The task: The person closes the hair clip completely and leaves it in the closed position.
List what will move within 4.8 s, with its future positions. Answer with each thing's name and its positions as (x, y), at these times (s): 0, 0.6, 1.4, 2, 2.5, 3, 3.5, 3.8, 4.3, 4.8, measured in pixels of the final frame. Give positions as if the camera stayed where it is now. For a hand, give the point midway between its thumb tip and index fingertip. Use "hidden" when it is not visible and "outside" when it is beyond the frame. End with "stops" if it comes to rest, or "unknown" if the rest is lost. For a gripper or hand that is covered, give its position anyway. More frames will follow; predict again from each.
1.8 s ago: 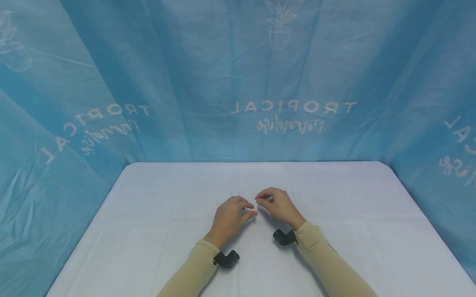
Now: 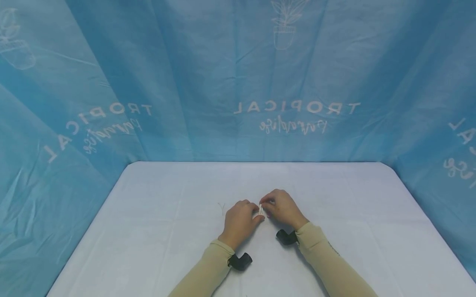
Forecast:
left hand: (261, 214) (262, 216) (259, 212) (244, 203) (234, 200) (227, 203) (230, 210) (233, 213) (235, 215) (236, 216)
right hand: (263, 204) (263, 204) (263, 203) (261, 202) (257, 200) (249, 199) (243, 201) stops

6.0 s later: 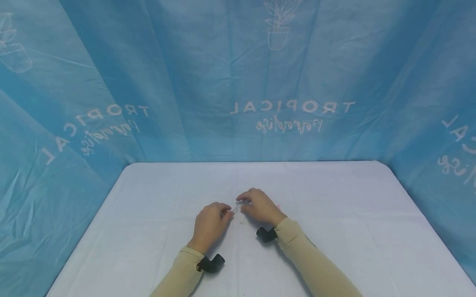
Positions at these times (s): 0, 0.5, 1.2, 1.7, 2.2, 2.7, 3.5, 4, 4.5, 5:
cream snap hair clip: (237, 207) (239, 207) (243, 203) stops
left hand: (232, 211) (234, 210) (239, 204) stops

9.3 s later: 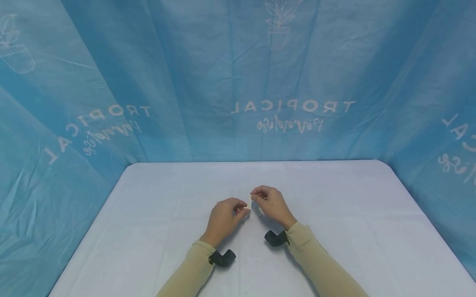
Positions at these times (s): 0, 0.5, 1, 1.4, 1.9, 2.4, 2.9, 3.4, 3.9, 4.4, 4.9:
cream snap hair clip: (249, 203) (251, 205) (252, 207) (253, 207) (253, 209) (252, 210) (253, 211) (253, 212) (253, 212) hidden hidden
left hand: (248, 208) (250, 210) (251, 212) (252, 213) (253, 213) (253, 214) (253, 214) (241, 210) (224, 204) (218, 205) (217, 208)
right hand: (253, 196) (254, 197) (253, 199) (254, 200) (255, 201) (255, 202) (255, 202) (255, 199) (249, 200) (237, 201) (228, 203)

